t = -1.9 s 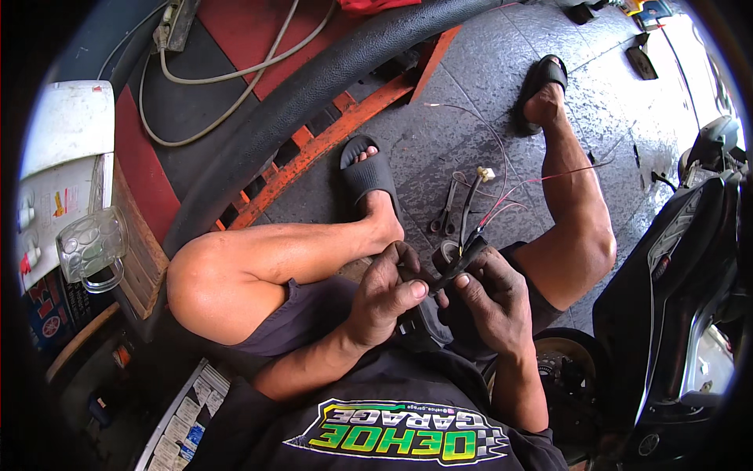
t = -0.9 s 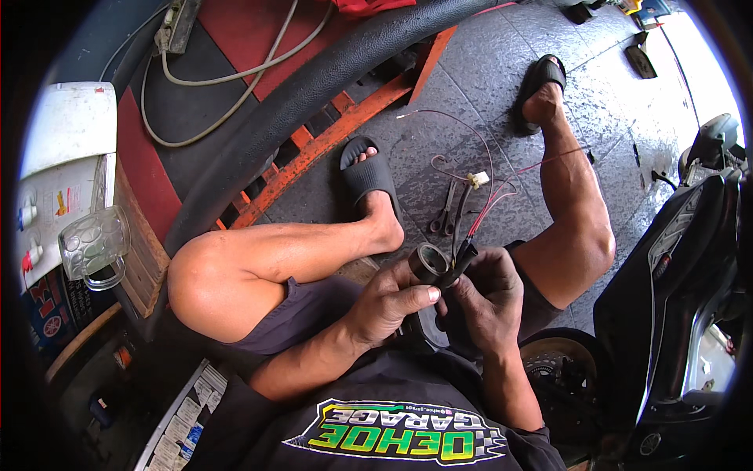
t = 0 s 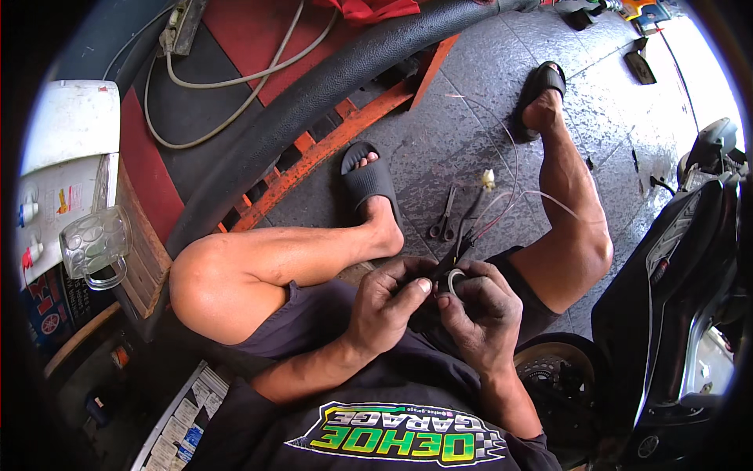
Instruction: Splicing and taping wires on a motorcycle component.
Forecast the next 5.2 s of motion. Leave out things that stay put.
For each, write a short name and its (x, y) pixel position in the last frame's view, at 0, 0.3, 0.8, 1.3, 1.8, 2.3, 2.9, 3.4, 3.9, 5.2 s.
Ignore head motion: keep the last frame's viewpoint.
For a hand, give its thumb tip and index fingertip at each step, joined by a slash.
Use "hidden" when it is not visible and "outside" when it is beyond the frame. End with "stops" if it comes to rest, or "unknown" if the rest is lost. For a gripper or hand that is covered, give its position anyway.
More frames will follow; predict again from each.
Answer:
black handlebar switch with wire harness: (441, 268) (448, 273) (443, 268) (449, 274) (467, 277) (476, 276) (469, 269) (465, 268) (460, 259) (445, 259)
roll of black electrical tape: (454, 284) (462, 294) (450, 264) (441, 249) (444, 264) (449, 269) (434, 261) (429, 276) (431, 281) (462, 260)
left hand: (427, 283)/(437, 271) (430, 284)/(434, 264) (428, 278)/(427, 271) (433, 284)/(438, 280) (446, 301)/(451, 269) (446, 299)/(452, 249) (440, 289)/(424, 235) (439, 299)/(442, 245) (431, 286)/(435, 262) (436, 280)/(436, 254)
right hand: (439, 299)/(457, 291) (452, 302)/(462, 295) (459, 284)/(463, 273) (457, 277)/(462, 268) (466, 281)/(469, 256) (491, 270)/(497, 255) (491, 251)/(489, 241) (480, 250)/(479, 241) (474, 234)/(472, 231) (451, 275)/(461, 244)

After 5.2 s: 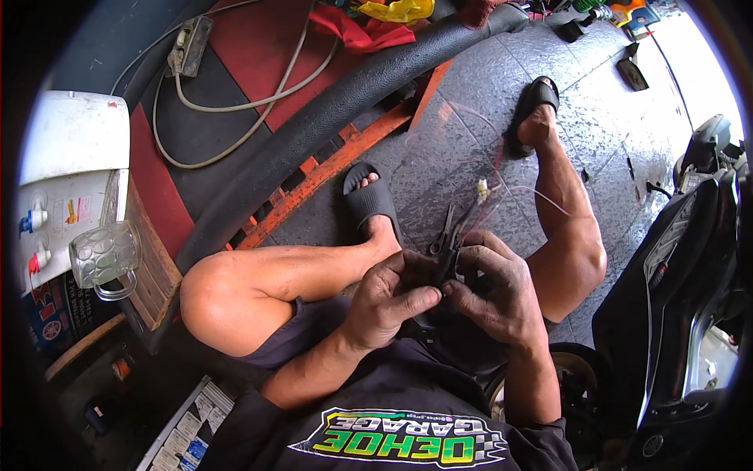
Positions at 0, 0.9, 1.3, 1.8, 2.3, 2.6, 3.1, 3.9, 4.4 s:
roll of black electrical tape: (459, 273) (430, 250) (419, 265) (456, 278) (428, 253) (414, 265) (457, 282) (433, 258) (422, 258)
left hand: (435, 293)/(434, 268) (427, 287)/(438, 280) (437, 292)/(448, 278) (423, 277)/(427, 268) (423, 279)/(437, 278) (431, 285)/(442, 283) (421, 279)/(427, 270) (428, 286)/(445, 290) (429, 278)/(447, 293)
right hand: (449, 288)/(457, 258) (444, 273)/(436, 266) (448, 270)/(457, 266) (438, 303)/(445, 274) (446, 275)/(446, 260) (436, 266)/(436, 256) (440, 308)/(448, 277) (449, 277)/(444, 267) (449, 274)/(464, 271)

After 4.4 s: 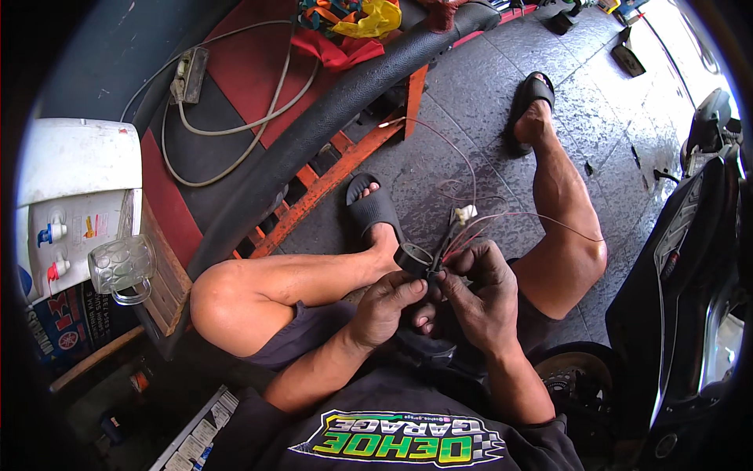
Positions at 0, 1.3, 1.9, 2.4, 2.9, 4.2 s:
black handlebar switch with wire harness: (433, 283) (424, 269) (430, 281) (439, 286) (431, 285) (431, 294)
roll of black electrical tape: (413, 259) (445, 276) (427, 256) (422, 270) (450, 279) (421, 266)
left hand: (420, 279)/(440, 292) (423, 280)/(422, 276) (417, 280)/(428, 307) (426, 284)/(435, 304) (422, 285)/(434, 303) (424, 279)/(435, 295)
right hand: (441, 274)/(456, 270) (431, 300)/(445, 278) (443, 277)/(445, 263) (442, 290)/(452, 269) (443, 296)/(451, 286) (452, 278)/(463, 247)

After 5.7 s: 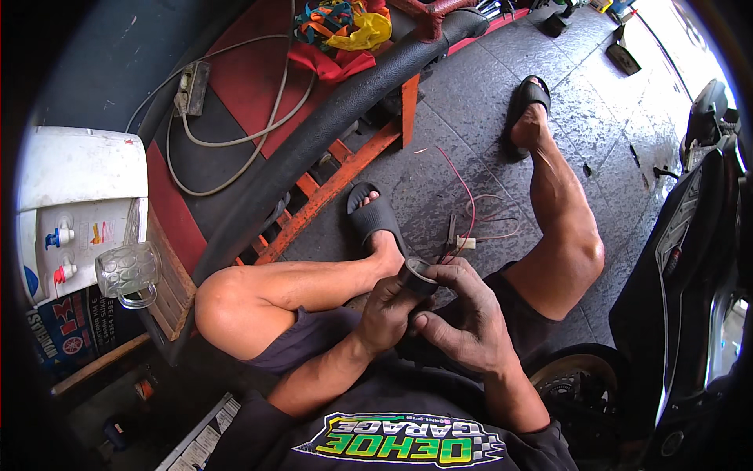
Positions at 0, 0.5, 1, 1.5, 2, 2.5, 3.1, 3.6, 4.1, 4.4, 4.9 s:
black handlebar switch with wire harness: (421, 300) (430, 294) (425, 297) (427, 295) (431, 297) (431, 280) (436, 292) (379, 283) (248, 286) (261, 281) (258, 296)
roll of black electrical tape: (418, 276) (446, 274) (420, 256) (449, 284) (422, 261) (455, 279) (454, 305) (371, 195) (293, 96) stops
black-handled scissors: (449, 241) (449, 241) (449, 241) (449, 241) (449, 241) (449, 241) (449, 241) (449, 241) (449, 241) (458, 237) (339, 158)
left hand: (423, 279)/(432, 294) (417, 277)/(426, 311) (420, 277)/(422, 312) (416, 273)/(424, 300) (424, 284)/(428, 311) (423, 282)/(431, 299) (434, 304)/(426, 298) (387, 301)/(384, 299) (216, 276)/(238, 268) (222, 265)/(252, 260) (227, 270)/(260, 272)
right hand: (421, 312)/(430, 282) (447, 287)/(448, 279) (433, 272)/(434, 266) (435, 305)/(450, 281) (445, 281)/(452, 265) (436, 302)/(451, 286) (443, 324)/(438, 289) (473, 264)/(462, 259) (356, 79)/(364, 66) (448, 237)/(472, 237) (357, 152)/(368, 153)

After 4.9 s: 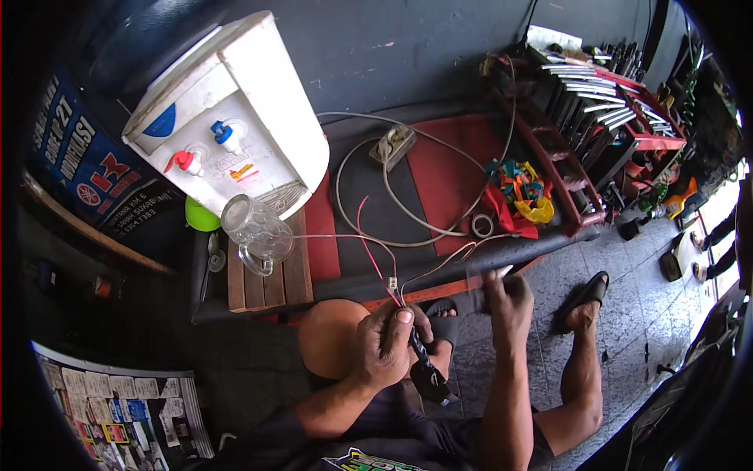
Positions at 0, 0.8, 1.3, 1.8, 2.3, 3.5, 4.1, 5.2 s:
black handlebar switch with wire harness: (414, 339) (575, 365) (581, 348) (636, 382) (657, 356) hidden hidden hidden
black-handled scissors: (488, 279) (453, 143) stops
left hand: (407, 309)/(422, 324) (543, 244)/(547, 205) (560, 206)/(553, 177) (659, 372)/(645, 382) (646, 360)/(637, 357) unknown
right hand: (497, 281)/(499, 284) (557, 352)/(548, 341) (568, 346)/(555, 344) (638, 400)/(655, 374) (709, 323)/(694, 332) unknown

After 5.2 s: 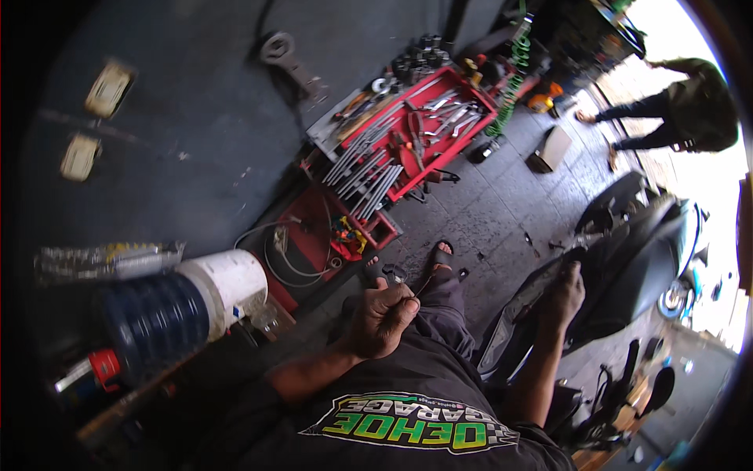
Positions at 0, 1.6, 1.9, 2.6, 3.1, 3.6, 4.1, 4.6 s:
black handlebar switch with wire harness: (398, 288) (596, 293) (597, 306) (620, 330) (630, 329) (634, 335) (626, 330) (630, 316)
left hand: (415, 301)/(410, 314) (601, 298)/(598, 293) (601, 319)/(599, 318) (629, 344)/(617, 351) (634, 346)/(628, 351) (626, 375)/(623, 372) (618, 376)/(615, 376) (613, 374)/(610, 364)
right hand: (576, 264)/(563, 277) (595, 271)/(590, 276) (596, 291)/(590, 300) (614, 324)/(612, 317) (627, 322)/(627, 310) (624, 319)/(625, 307) (620, 301)/(617, 291) (622, 295)/(619, 289)

